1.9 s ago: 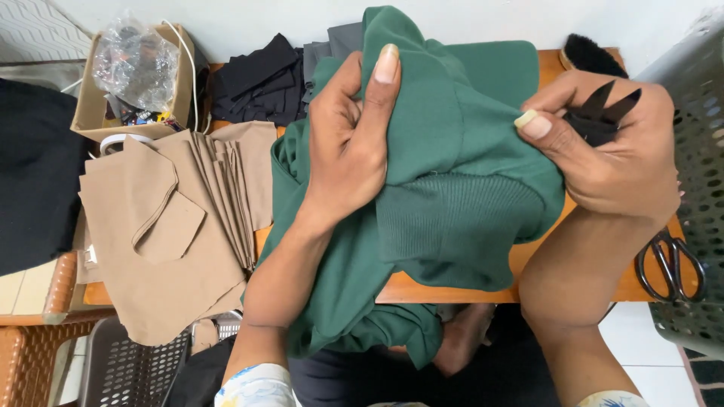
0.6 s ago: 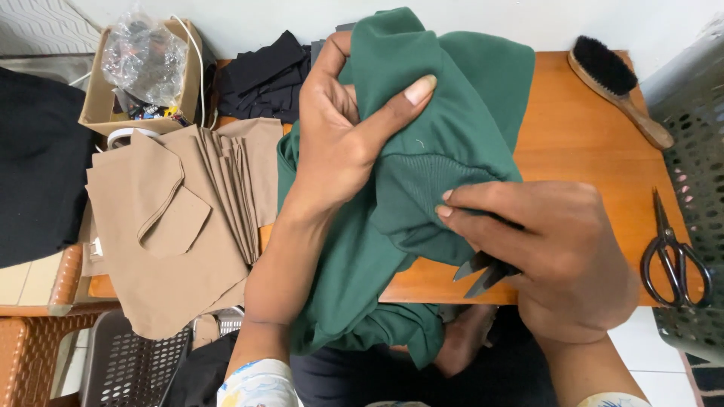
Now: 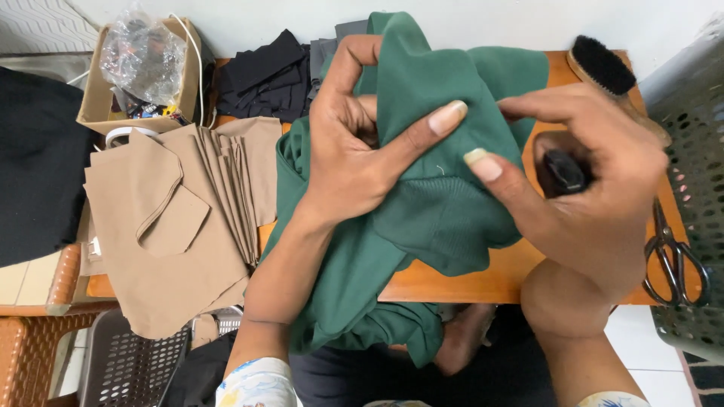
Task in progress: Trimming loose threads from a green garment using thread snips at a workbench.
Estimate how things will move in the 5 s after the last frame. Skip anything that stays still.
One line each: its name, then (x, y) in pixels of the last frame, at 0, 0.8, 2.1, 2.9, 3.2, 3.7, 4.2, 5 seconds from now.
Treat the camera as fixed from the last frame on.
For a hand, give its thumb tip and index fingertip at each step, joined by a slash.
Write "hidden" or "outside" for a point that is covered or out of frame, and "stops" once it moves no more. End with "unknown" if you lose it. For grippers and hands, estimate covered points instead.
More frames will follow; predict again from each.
green garment: (398, 192) (407, 176) (420, 171) (404, 195) (401, 196) (391, 200) (395, 192) (392, 199)
black thread snips: (563, 172) (613, 106) (645, 90) (558, 158) (574, 155) (602, 128) (532, 206) (585, 162)
left hand: (449, 119)/(413, 77) (465, 193)/(467, 153) (487, 174)/(443, 181) (412, 106)/(418, 109) (402, 95)/(415, 104) (436, 144)/(421, 53) (455, 170)/(472, 116) (454, 207)/(471, 109)
right hand: (470, 148)/(493, 124) (550, 67)/(564, 158) (591, 60)/(572, 98) (473, 187)/(506, 165) (486, 176)/(508, 160) (495, 134)/(539, 85) (446, 205)/(468, 135) (496, 135)/(519, 122)

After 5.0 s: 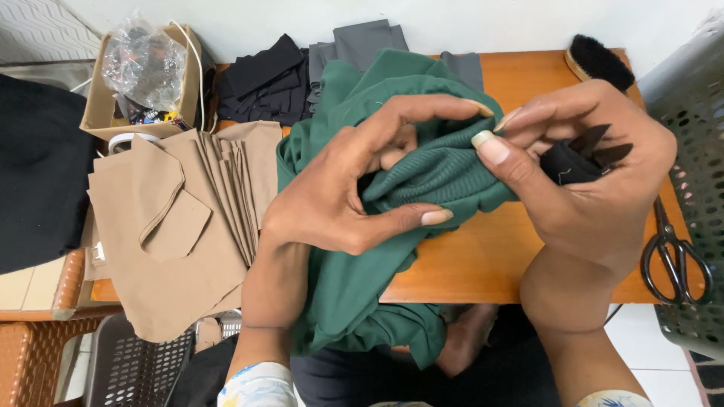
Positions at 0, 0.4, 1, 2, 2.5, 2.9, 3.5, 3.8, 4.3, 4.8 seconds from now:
green garment: (390, 198) (392, 204) (400, 206) (408, 197) (408, 197) (405, 200) (405, 200) (402, 201) (404, 176) (403, 175)
black thread snips: (580, 158) (593, 160) (650, 165) (636, 144) (654, 134) (652, 146) (629, 232) (634, 205) (596, 124) (562, 136)
left hand: (450, 205)/(466, 108) (413, 148)/(421, 134) (446, 155)/(444, 75) (397, 86)/(397, 96) (375, 103)/(382, 114) (410, 141)/(401, 123) (408, 147)/(424, 134) (430, 121)/(418, 60) (466, 178)/(429, 174) (399, 74)/(376, 113)
right hand: (492, 133)/(514, 120) (490, 166)/(518, 113) (560, 130)/(596, 121) (560, 123)/(569, 126) (578, 131)/(585, 109) (577, 140)/(566, 136) (552, 232)/(604, 220) (547, 177)/(587, 181) (535, 93)/(529, 115) (452, 143)/(493, 104)

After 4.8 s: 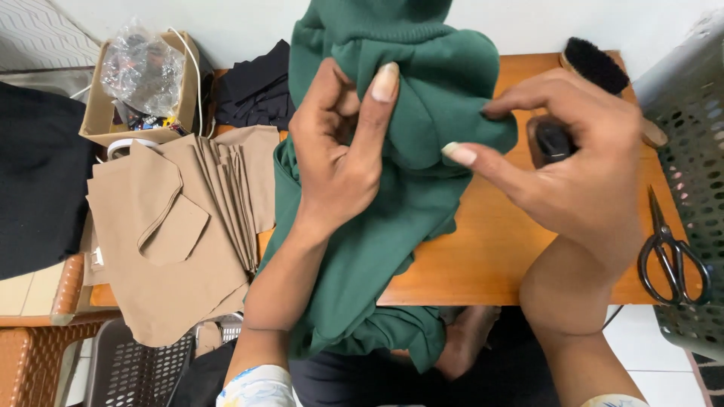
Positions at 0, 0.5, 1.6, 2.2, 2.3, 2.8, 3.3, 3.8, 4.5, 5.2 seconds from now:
green garment: (394, 181) (383, 189) (391, 201) (387, 201) (392, 201) (394, 203) (393, 193) (399, 181) (399, 186) (392, 186)
black thread snips: (552, 140) (527, 142) (541, 170) (585, 138) (601, 135) (574, 142) (557, 150) (584, 130) (623, 133) (536, 173)
left hand: (387, 83)/(366, 121) (429, 131)/(411, 166) (402, 133)/(390, 172) (422, 129)/(392, 159) (448, 155)/(407, 155) (403, 125)/(392, 146) (367, 81)/(337, 85) (468, 155)/(426, 145) (466, 160)/(444, 187) (335, 109)/(347, 145)
right hand: (443, 148)/(484, 109) (466, 118)/(471, 106) (464, 176)/(475, 165) (518, 121)/(515, 151) (533, 115)/(534, 154) (486, 142)/(499, 98) (495, 128)/(511, 162) (531, 96)/(525, 169) (553, 97)/(575, 155) (440, 194)/(460, 152)

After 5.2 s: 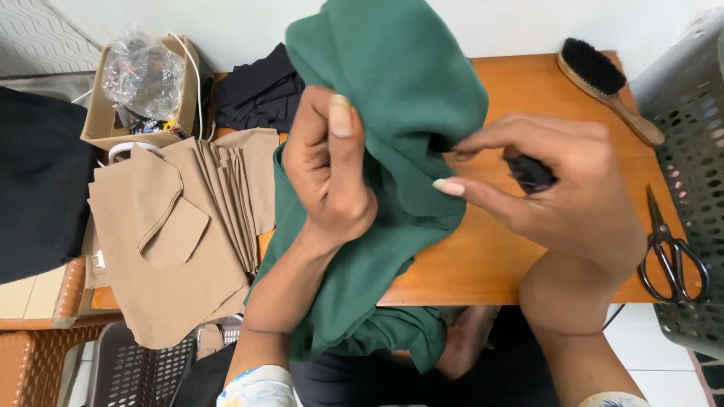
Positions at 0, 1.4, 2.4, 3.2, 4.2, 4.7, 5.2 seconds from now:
green garment: (387, 187) (388, 209) (391, 199) (387, 181) (388, 175) (397, 182) (398, 179)
black thread snips: (531, 173) (578, 92) (528, 159) (497, 150) (553, 115) (596, 84) (615, 66)
left hand: (329, 111)/(343, 146) (476, 171)/(465, 171) (395, 83)/(411, 70) (320, 44)/(344, 43) (295, 32)/(310, 73) (391, 172)/(331, 174) (391, 136)/(340, 147)
right hand: (436, 194)/(456, 152) (507, 76)/(509, 81) (442, 144)/(442, 137) (418, 158)/(448, 128) (492, 88)/(489, 108) (540, 49)/(531, 78) (560, 35)/(554, 61)

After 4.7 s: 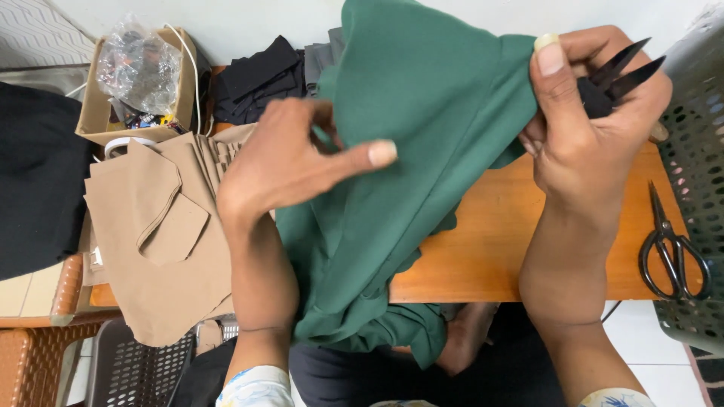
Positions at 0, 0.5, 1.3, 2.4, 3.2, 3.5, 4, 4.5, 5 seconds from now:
green garment: (402, 181) (404, 178) (381, 186) (397, 180) (406, 196) (399, 193) (390, 198) stops
black thread snips: (611, 81) (631, 62) (573, 97) (586, 107) (606, 87) (577, 184) (501, 222) (531, 174) (557, 177)
left hand: (395, 171)/(334, 172) (397, 134)/(343, 145) (353, 64)/(329, 103) outside/(370, 22) (442, 109)/(426, 166) (443, 97)/(380, 159) (427, 89)/(363, 153) (427, 96)/(355, 148) (438, 114)/(388, 173)
right hand: (554, 44)/(543, 74) (575, 30)/(567, 57) (479, 90)/(505, 117) (522, 91)/(522, 94) (530, 70)/(531, 73) (453, 182)/(492, 118) (450, 141)/(456, 143) (465, 136)/(474, 141) (488, 152)/(486, 151)

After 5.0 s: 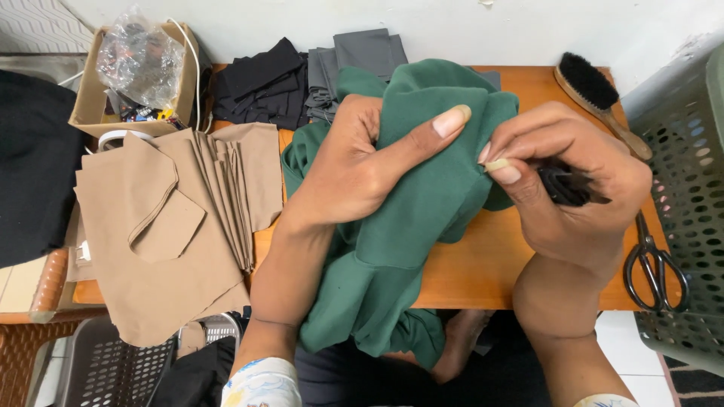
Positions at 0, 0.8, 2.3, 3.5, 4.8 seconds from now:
black thread snips: (566, 187) (590, 200) (548, 198) (555, 200) (561, 170)
left hand: (461, 121)/(407, 176) (462, 138)/(434, 196) (475, 139)/(414, 185) (477, 138)/(410, 179) (456, 123)/(435, 157)
right hand: (501, 160)/(498, 159) (591, 243)/(530, 164) (521, 213)/(503, 193) (537, 217)/(514, 197) (491, 161)/(500, 175)

